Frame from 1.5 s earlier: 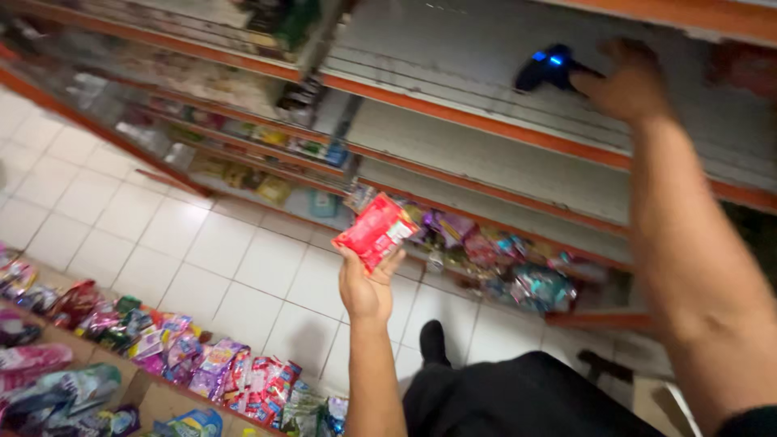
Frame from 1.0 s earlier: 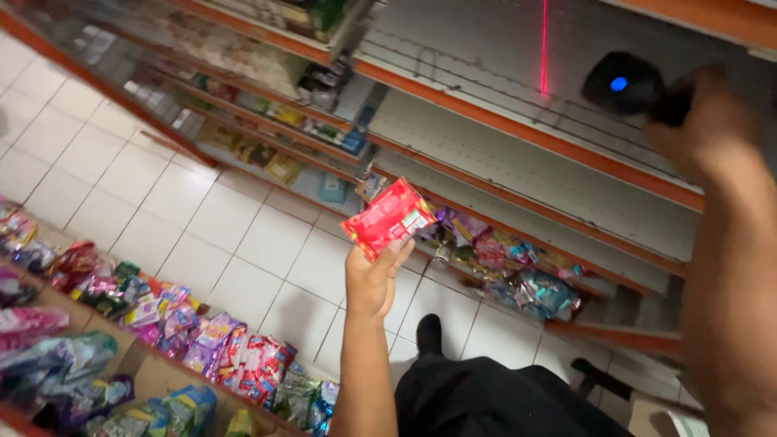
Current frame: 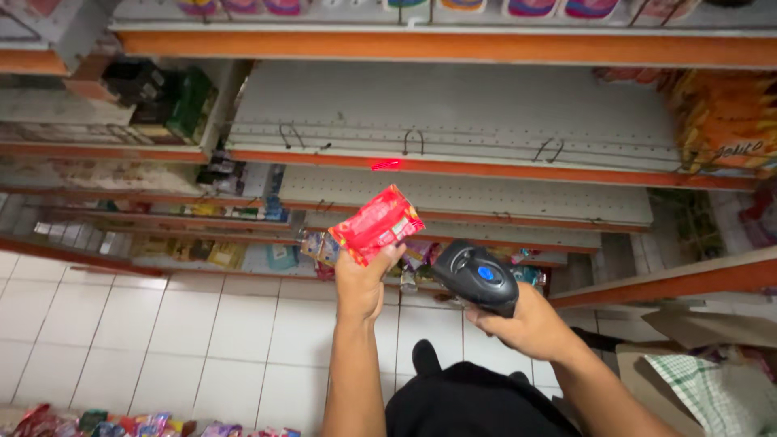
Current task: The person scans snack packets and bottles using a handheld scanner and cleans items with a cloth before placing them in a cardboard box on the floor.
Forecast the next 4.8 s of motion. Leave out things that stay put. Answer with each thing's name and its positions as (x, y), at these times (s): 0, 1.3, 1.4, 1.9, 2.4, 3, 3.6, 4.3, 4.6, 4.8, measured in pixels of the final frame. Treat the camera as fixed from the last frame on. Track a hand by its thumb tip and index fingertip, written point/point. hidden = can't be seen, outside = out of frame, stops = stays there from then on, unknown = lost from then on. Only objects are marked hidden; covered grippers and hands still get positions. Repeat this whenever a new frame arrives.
black handheld barcode scanner: (483, 279) (438, 84) (436, 82) (443, 70) stops
red Jelita packet: (376, 225) (335, 285) (345, 282) (442, 250) (674, 77) (634, 50) (617, 52) stops
white and green checked cloth: (716, 395) (716, 395) (716, 395) (716, 395) (716, 395) (716, 395) (716, 395) (716, 395) (716, 395) outside
left hand: (391, 249)/(376, 222) (342, 275)/(356, 282) (352, 274)/(367, 281) (424, 237)/(464, 260) (630, 156)/(618, 147) (678, 140)/(668, 124) (633, 171)/(635, 155) (654, 412)/(645, 399) (673, 391)/(655, 379) (676, 395)/(654, 382)
right hand: (472, 322)/(470, 311) (446, 102)/(451, 79) (443, 97)/(450, 70) (458, 273)/(453, 246) (692, 101)/(722, 62) (683, 42)/outside (668, 159)/(661, 154) outside outside (724, 434)/(726, 435)

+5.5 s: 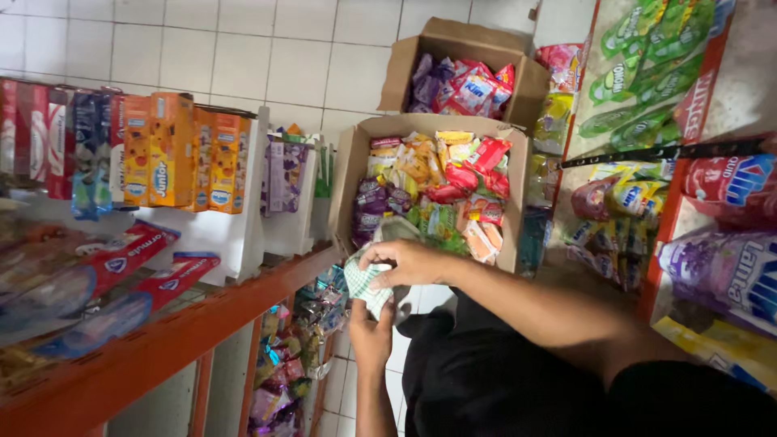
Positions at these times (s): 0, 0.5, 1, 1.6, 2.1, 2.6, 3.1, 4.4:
red Jelita packet: (494, 183) (503, 174) (510, 167) (380, 409) outside outside outside outside
white and green checked cloth: (374, 269) (389, 275) (402, 328) outside outside outside outside outside
left hand: (390, 304)/(380, 290) (370, 337)/(358, 321) (371, 375)/(373, 366) outside outside outside outside outside
right hand: (376, 289)/(365, 270) (491, 178)/(511, 158) (518, 167)/(525, 160) (404, 333)/(394, 327) outside outside outside outside

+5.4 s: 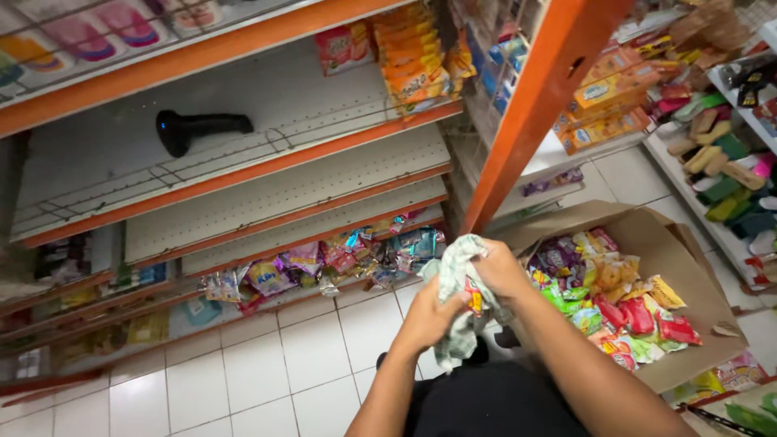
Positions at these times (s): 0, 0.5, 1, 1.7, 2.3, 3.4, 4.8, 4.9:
red Jelita packet: (474, 295) (502, 289) (486, 301) (404, 315) (306, 289) (283, 320) (266, 331) (264, 331)
white and green checked cloth: (459, 291) (487, 317) (461, 304) (440, 317) (393, 261) (395, 270) (382, 321) (384, 315)
left hand: (466, 296)/(464, 273) (478, 269)/(503, 271) (473, 284)/(482, 289) (387, 288)/(401, 301) (292, 283)/(315, 270) (251, 302)/(280, 304) (227, 332)/(260, 309) (225, 333)/(258, 308)
right hand: (461, 261)/(452, 253) (526, 252)/(516, 272) (499, 283)/(494, 274) (425, 283)/(411, 291) (328, 315)/(316, 298) (301, 308)/(295, 294) (286, 327)/(289, 336) (287, 321)/(288, 324)

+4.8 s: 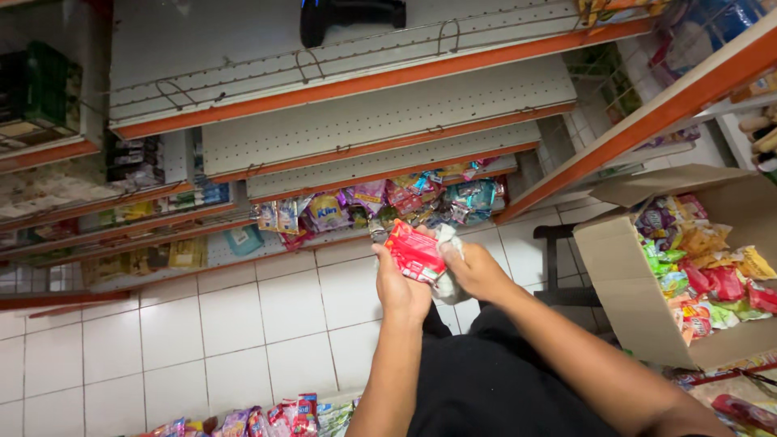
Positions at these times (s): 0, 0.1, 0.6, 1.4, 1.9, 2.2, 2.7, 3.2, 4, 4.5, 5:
black handheld barcode scanner: (344, 15) (344, 15) (344, 15) (344, 15) (344, 15) (344, 15) (344, 15) (344, 15) (318, 160) (311, 214) outside
red Jelita packet: (415, 251) (417, 251) (482, 242) (638, 246) (605, 204) (631, 225) (501, 230) (325, 237) (235, 232) (229, 232) (245, 284)
white and green checked cloth: (449, 265) (453, 259) (484, 273) (536, 273) (581, 270) (613, 262) stops
left hand: (375, 246)/(407, 228) (375, 247)/(407, 226) (469, 239)/(470, 225) (641, 226)/(650, 230) (594, 195)/(602, 194) (612, 203)/(623, 207) (466, 232)/(485, 221) (284, 266)/(304, 241) (207, 253)/(215, 236) (197, 251)/(204, 235) (211, 287)/(230, 270)
right hand: (441, 249)/(435, 260) (450, 243)/(441, 247) (515, 225)/(505, 235) (682, 232)/(654, 239) (739, 232)/(758, 236) (678, 217)/(658, 208) (523, 202)/(519, 214) (347, 9)/outside (329, 201)/(323, 186) (321, 246)/(315, 230) (282, 21)/outside

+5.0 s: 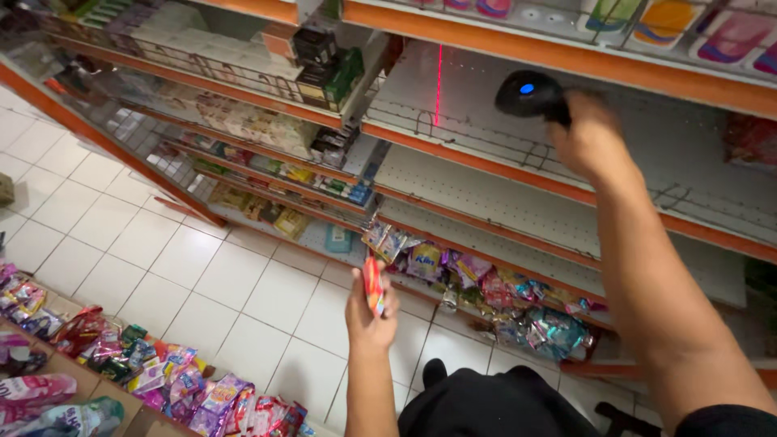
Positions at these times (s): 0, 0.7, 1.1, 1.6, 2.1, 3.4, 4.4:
black handheld barcode scanner: (537, 97) (533, 115) (570, 112) stops
red Jelita packet: (374, 286) (402, 303) (464, 301) (711, 258) (767, 167) outside outside
left hand: (354, 272)/(375, 269) (394, 272)/(439, 294) (458, 276)/(495, 309) (596, 287)/(628, 328) (701, 293)/(720, 324) (707, 336)/(708, 363) outside
right hand: (550, 126)/(560, 108) (540, 137)/(549, 114) (492, 315)/(483, 271) (750, 287)/(773, 268) outside (771, 401)/(765, 390) outside

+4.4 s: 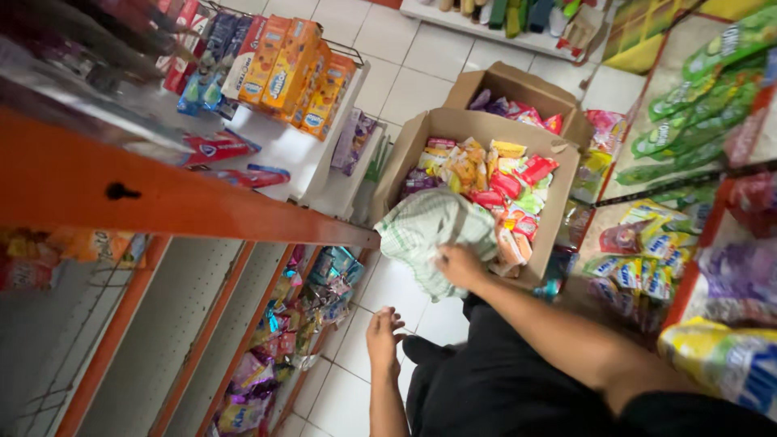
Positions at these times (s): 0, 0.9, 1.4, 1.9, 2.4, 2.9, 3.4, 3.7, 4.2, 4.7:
red Jelita packet: (537, 169) (537, 169) (543, 159) (541, 130) (346, 330) outside outside outside (284, 408) (304, 381)
white and green checked cloth: (435, 237) (400, 337) (374, 289) (377, 312) (313, 351) outside outside outside outside (289, 435)
left hand: (383, 309)/(393, 311) (385, 319)/(397, 323) (345, 339)/(354, 327) (355, 355)/(356, 339) (332, 376)/(318, 345) outside outside outside (252, 436)/(244, 418) (305, 406)/(277, 385)
right hand: (428, 259)/(434, 256) (451, 199)/(455, 181) (523, 185)/(545, 151) (535, 132)/(554, 125) (359, 320)/(341, 311) outside/(270, 432) outside outside (302, 380)/(292, 384) (309, 356)/(315, 351)

